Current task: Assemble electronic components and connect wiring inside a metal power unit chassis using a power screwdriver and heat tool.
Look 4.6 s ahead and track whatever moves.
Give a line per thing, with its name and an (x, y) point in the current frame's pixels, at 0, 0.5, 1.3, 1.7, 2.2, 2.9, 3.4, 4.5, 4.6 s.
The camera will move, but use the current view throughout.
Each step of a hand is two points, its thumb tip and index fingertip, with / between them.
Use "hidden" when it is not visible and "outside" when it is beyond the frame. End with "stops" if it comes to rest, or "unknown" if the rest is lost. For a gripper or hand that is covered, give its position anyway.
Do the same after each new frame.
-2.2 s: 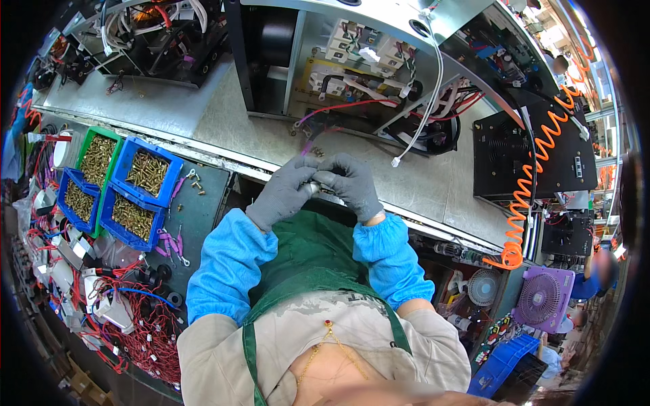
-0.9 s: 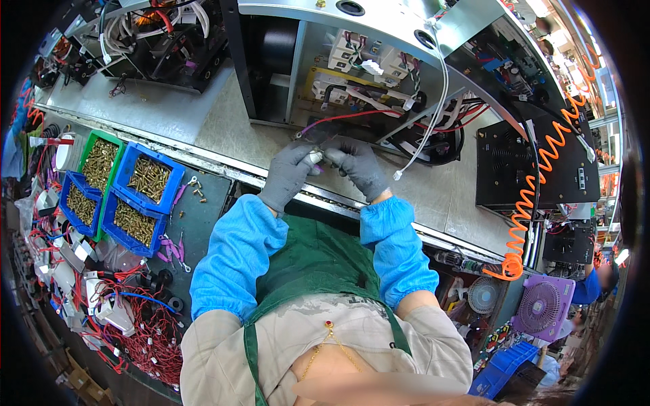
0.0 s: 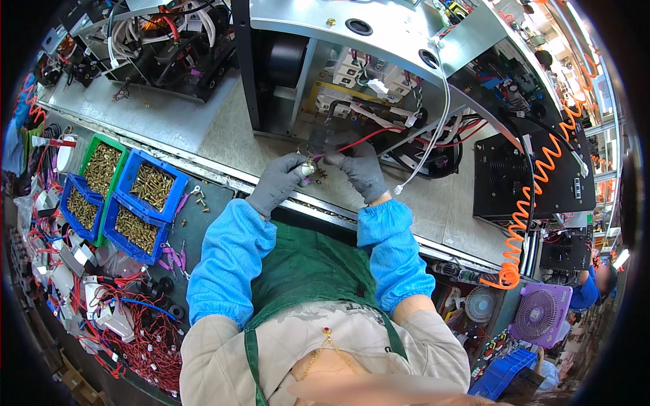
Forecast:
red wire with ring terminal: (361, 140) (359, 133) (355, 133) (356, 127) (353, 127) (356, 126) (362, 113) (359, 119) (359, 119)
dark wires with purple-sleeved terminals: (305, 181) (305, 181) (305, 181) (313, 171) (324, 158) (324, 146) (337, 133) (341, 141) (342, 141)
brass screw: (312, 162) (316, 161) (309, 148) (305, 138) (301, 140) (308, 136) (326, 121) (317, 129) (317, 129)
left hand: (311, 168)/(312, 166) (317, 168)/(313, 160) (310, 155)/(308, 150) (305, 144)/(303, 144) (301, 143)/(303, 142) (309, 140)/(309, 139) (327, 126)/(325, 118) (321, 133)/(319, 126) (322, 132)/(320, 126)
right hand: (328, 154)/(329, 143) (323, 153)/(329, 147) (315, 162)/(314, 156) (322, 160)/(315, 149) (340, 168)/(333, 150) (334, 158)/(328, 139) (332, 137)/(332, 126) (356, 152)/(355, 142) (354, 149)/(353, 139)

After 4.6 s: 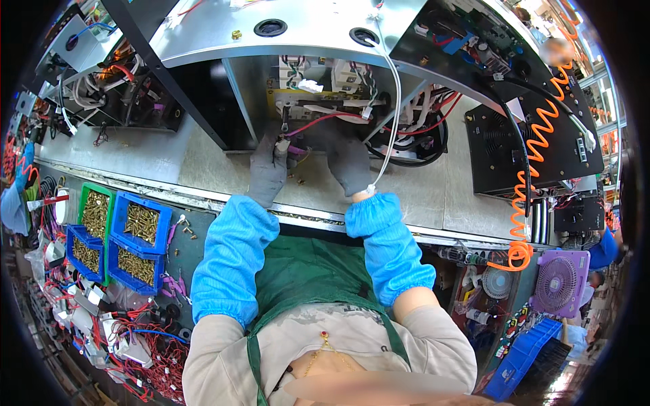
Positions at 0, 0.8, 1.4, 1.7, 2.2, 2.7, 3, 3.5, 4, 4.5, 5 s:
red wire with ring terminal: (325, 117) (322, 116) (325, 116) (328, 117) (328, 122) (327, 117) (323, 116) (323, 112) (331, 107) (318, 102) (326, 97)
dark wires with purple-sleeved terminals: (297, 150) (292, 144) (297, 144) (301, 140) (297, 146) (297, 136) (296, 137) (296, 135) (295, 133) (295, 131) (302, 128)
brass screw: (282, 137) (282, 129) (287, 129) (291, 125) (287, 134) (288, 123) hidden hidden hidden hidden hidden
left hand: (286, 140)/(286, 133) (282, 133)/(277, 129) (289, 134)/(284, 135) (292, 130)/(287, 128) (288, 138)/(283, 134) (287, 130)/(281, 121) (287, 128)/(281, 121) (289, 133)/(285, 126) (291, 129)/(287, 117) (286, 125)/(284, 120) (290, 125)/(289, 119)
right hand: (329, 148)/(326, 138) (324, 134)/(323, 132) (341, 163)/(339, 140) (338, 159)/(338, 143) (320, 137)/(317, 133) (317, 139)/(313, 127) (319, 153)/(318, 135) (297, 122)/(300, 117) (289, 115)/(297, 107) (417, 216)/(426, 207) (460, 272)/(467, 258)

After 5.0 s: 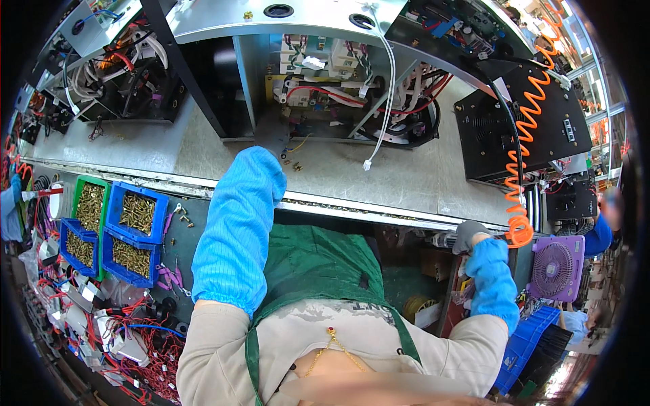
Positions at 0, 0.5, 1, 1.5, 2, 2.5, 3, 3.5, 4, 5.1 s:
pneumatic screwdriver with orange coiled hose: (456, 242) (363, 208) (333, 219) (313, 197) (310, 196) (303, 196) (300, 197) (302, 196) (297, 195) (294, 193)
left hand: (283, 115)/(282, 110) (292, 123)/(288, 111) (288, 117)/(285, 108) (291, 122)/(285, 111) (290, 131)/(286, 117) (292, 122)/(290, 111) (283, 122)/(281, 113) (282, 118)/(278, 112) (273, 106)/(277, 111) (276, 102)/(276, 113)
right hand: (457, 255)/(462, 241) (375, 226)/(365, 222) (348, 228)/(343, 200) (316, 203)/(325, 167) (313, 205)/(324, 166) (304, 203)/(316, 167) (301, 198)/(312, 166) (304, 197)/(312, 166) (296, 199)/(308, 166) (290, 196)/(303, 165)

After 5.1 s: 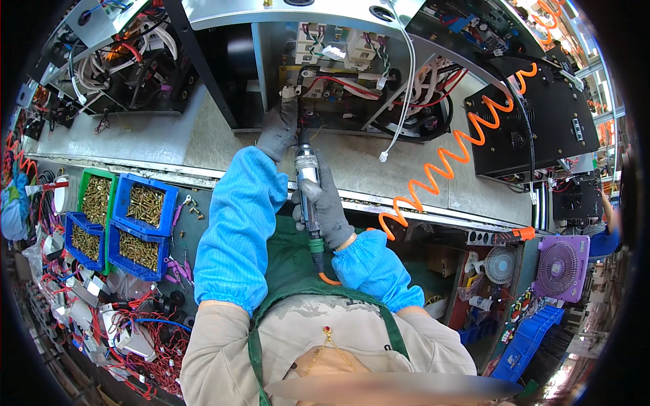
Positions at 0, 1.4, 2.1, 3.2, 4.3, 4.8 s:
pneumatic screwdriver with orange coiled hose: (309, 185) (366, 209) (389, 167) stops
left hand: (292, 92)/(290, 104) (305, 158)/(306, 151) (325, 132)/(327, 126) (311, 116)/(305, 109) (317, 111)/(317, 108) (326, 113)/(328, 111)
right hand: (305, 187)/(318, 156) (366, 219)/(369, 189) (340, 127)/(341, 120) (336, 122)/(340, 113) (338, 122)/(340, 119) (370, 133)/(370, 126)

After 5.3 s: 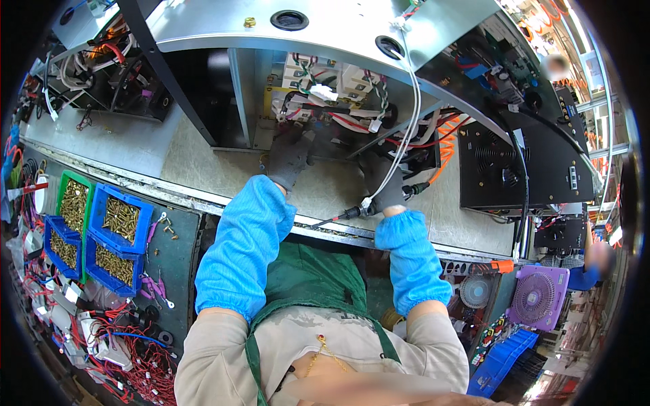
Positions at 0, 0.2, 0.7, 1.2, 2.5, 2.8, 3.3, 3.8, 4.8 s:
left hand: (311, 133)/(313, 137) (315, 141)/(310, 135) (339, 171)/(339, 162) (340, 163)/(339, 155) (300, 135)/(301, 130) (256, 150)/(261, 146) (273, 151)/(279, 138) (281, 144)/(288, 130) (297, 145)/(299, 136)
right hand: (366, 166)/(366, 160) (360, 161)/(364, 161) (359, 163)/(359, 160) (359, 166)/(360, 164) (361, 168)/(361, 162) (306, 192)/(308, 180) (293, 187)/(299, 180) (301, 172)/(304, 165) (304, 143)/(316, 128)

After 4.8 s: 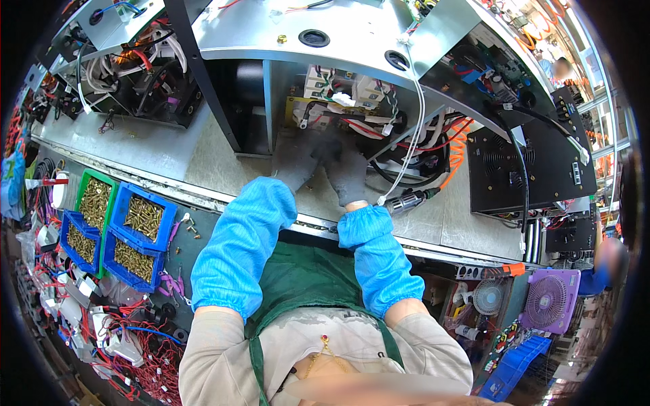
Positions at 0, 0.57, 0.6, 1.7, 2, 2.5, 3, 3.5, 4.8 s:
left hand: (316, 152)/(318, 145) (316, 152)/(321, 142) (316, 150)/(320, 140) (296, 151)/(297, 143) (293, 143)/(297, 140) (305, 150)/(300, 145) (303, 149)/(298, 145) (301, 147)/(299, 140) (307, 146)/(305, 138)
right hand: (323, 150)/(333, 136) (330, 150)/(326, 141) (333, 148)/(331, 140) (343, 164)/(343, 153) (321, 164)/(318, 155) (315, 152)/(305, 139) (308, 151)/(301, 139) (329, 167)/(323, 157) (337, 152)/(336, 141)

